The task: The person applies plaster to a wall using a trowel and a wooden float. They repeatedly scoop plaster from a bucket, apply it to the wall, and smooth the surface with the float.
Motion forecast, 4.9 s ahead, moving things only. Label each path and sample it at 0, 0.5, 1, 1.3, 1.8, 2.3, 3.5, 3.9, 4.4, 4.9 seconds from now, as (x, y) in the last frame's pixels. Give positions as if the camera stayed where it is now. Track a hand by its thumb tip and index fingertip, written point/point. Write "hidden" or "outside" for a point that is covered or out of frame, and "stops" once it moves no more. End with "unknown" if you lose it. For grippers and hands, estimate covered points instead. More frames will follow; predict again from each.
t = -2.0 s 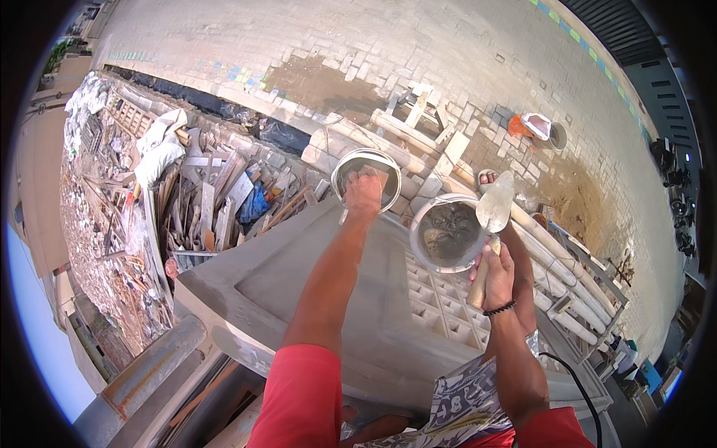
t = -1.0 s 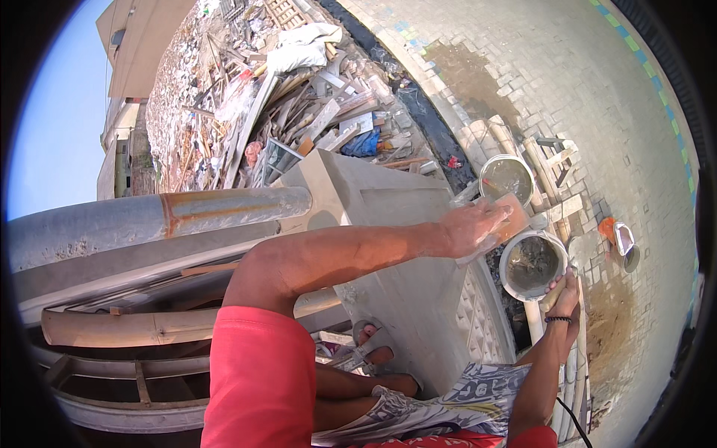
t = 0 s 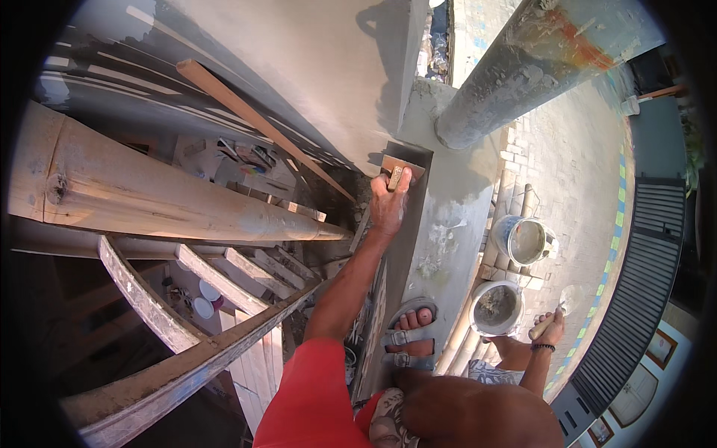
wooden float: (400, 174) (411, 156) (401, 167) (407, 163) (383, 175) (403, 185) (470, 202) (449, 186) (467, 225) (388, 200)
left hand: (402, 189)/(407, 170) (413, 173)/(423, 152) (402, 183)/(408, 164) (417, 177)/(410, 155) (386, 196)/(388, 173) (408, 216)/(406, 176) (465, 242)/(471, 203) (454, 221)/(448, 181) (466, 261)/(464, 225) (380, 207)/(394, 174)
right hand: (559, 308)/(556, 310) (560, 312)/(556, 314) (558, 309)/(554, 313) (552, 304)/(549, 307) (553, 298)/(549, 300) (553, 294)/(549, 292) (552, 301)/(548, 299) stops

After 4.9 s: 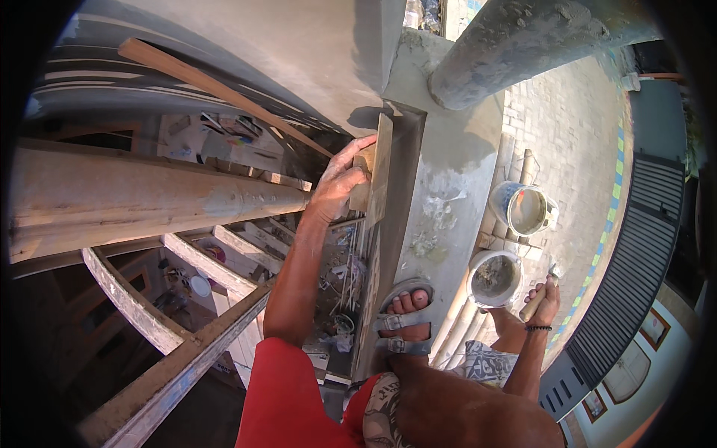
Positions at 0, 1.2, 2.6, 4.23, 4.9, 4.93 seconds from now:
wooden float: (375, 170) (398, 175) (445, 134) (410, 168) stops
metal trowel with wooden handle: (547, 284) (542, 278) (537, 277) stops
left hand: (366, 179)/(380, 140) (393, 180)/(395, 145) (458, 170)/(440, 131) (405, 170)/(417, 138) (399, 169)/(414, 135) (400, 168)/(415, 134)
right hand: (552, 278)/(548, 275) (545, 270)/(541, 268) (542, 270)/(538, 267) (537, 271)/(532, 268) stops

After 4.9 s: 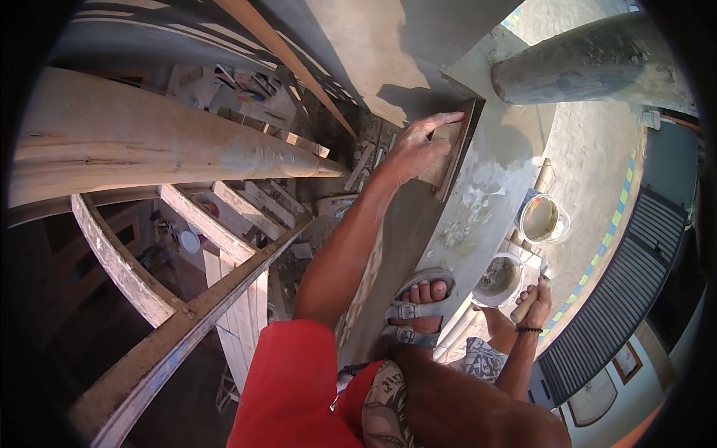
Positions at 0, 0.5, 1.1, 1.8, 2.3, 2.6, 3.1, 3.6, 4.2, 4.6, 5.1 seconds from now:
wooden float: (450, 151) (451, 148) (436, 164) (476, 131) (505, 183) (491, 127) (491, 164) (491, 155) (433, 157) (456, 153) (406, 163)
left hand: (442, 150)/(462, 119) (446, 142)/(463, 118) (432, 164)/(442, 137) (488, 162)/(475, 124) (497, 220)/(504, 177) (491, 167)/(490, 124) (487, 209)/(488, 162) (493, 195)/(492, 153) (427, 156)/(444, 124) (454, 149)/(466, 121) (402, 164)/(399, 129)

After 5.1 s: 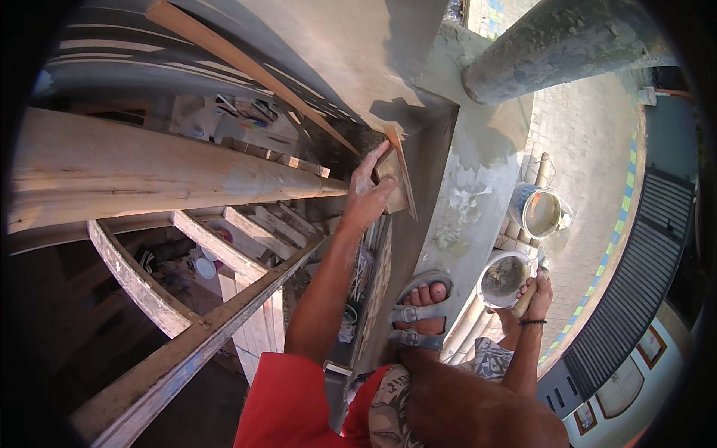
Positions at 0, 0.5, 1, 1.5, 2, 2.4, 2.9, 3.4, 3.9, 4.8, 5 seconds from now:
wooden float: (395, 175) (369, 109) (371, 84) (377, 78) (386, 71) (386, 71) (385, 69) (385, 71) (386, 70) (385, 69) (381, 74)
left hand: (392, 176)/(386, 143) (384, 122)/(357, 108) (381, 94)/(355, 82) (391, 91)/(366, 76) (400, 82)/(372, 69) (403, 80)/(373, 69) (399, 80)/(371, 68) (404, 79)/(373, 68) (405, 79)/(374, 67) (403, 80)/(372, 69) (398, 81)/(367, 70)
right hand: (542, 270)/(536, 269) (538, 270)/(535, 267) (526, 267)/(522, 267) (528, 271)/(524, 272) (532, 269)/(529, 269) (531, 270)/(526, 272) (529, 270)/(524, 272) (528, 268)/(523, 271) (527, 266)/(524, 268) stops

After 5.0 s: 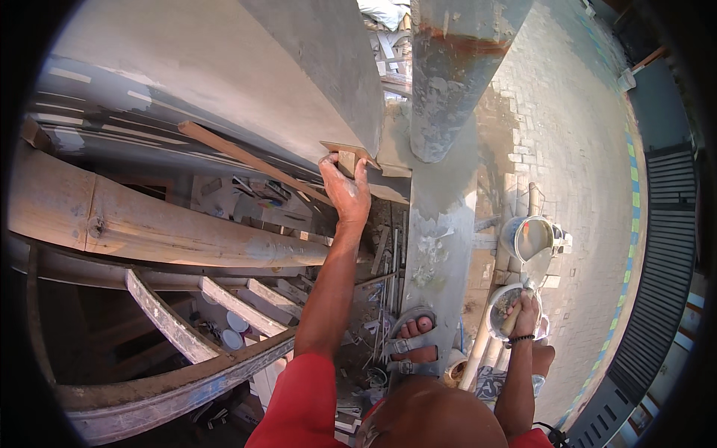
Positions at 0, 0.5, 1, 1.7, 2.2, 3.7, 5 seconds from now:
wooden float: (350, 158) (339, 160) (332, 162) (324, 154) (318, 153) (321, 165) (344, 160)
metal trowel with wooden handle: (530, 283) (552, 289) (539, 307) (500, 317) (491, 314) (528, 312) (391, 216)
left hand: (364, 161)/(339, 157) (354, 159)/(330, 159) (345, 156)/(318, 159) (339, 150)/(307, 152) (337, 151)/(299, 153) (342, 161)/(311, 161) (360, 161)/(334, 158)
right hand: (525, 292)/(522, 293) (539, 304)/(544, 300) (529, 327)/(533, 321) (496, 334)/(497, 328) (498, 327)/(497, 324) (535, 337)/(539, 318) (401, 253)/(406, 229)

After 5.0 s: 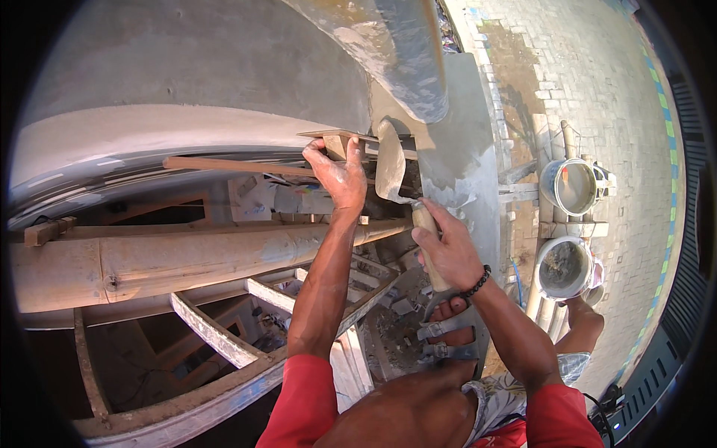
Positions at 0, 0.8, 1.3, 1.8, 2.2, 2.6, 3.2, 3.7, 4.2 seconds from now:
metal trowel with wooden handle: (400, 193) (383, 195) (378, 204) (408, 193) (397, 186) (402, 211) (398, 187) (379, 192) (401, 195)
right hand: (416, 233)/(421, 203) (395, 233)/(407, 202) (396, 244)/(406, 208) (425, 231)/(428, 198) (417, 220)/(422, 187) (430, 240)/(429, 203) (418, 221)/(420, 191) (400, 227)/(410, 192) (422, 231)/(424, 199)

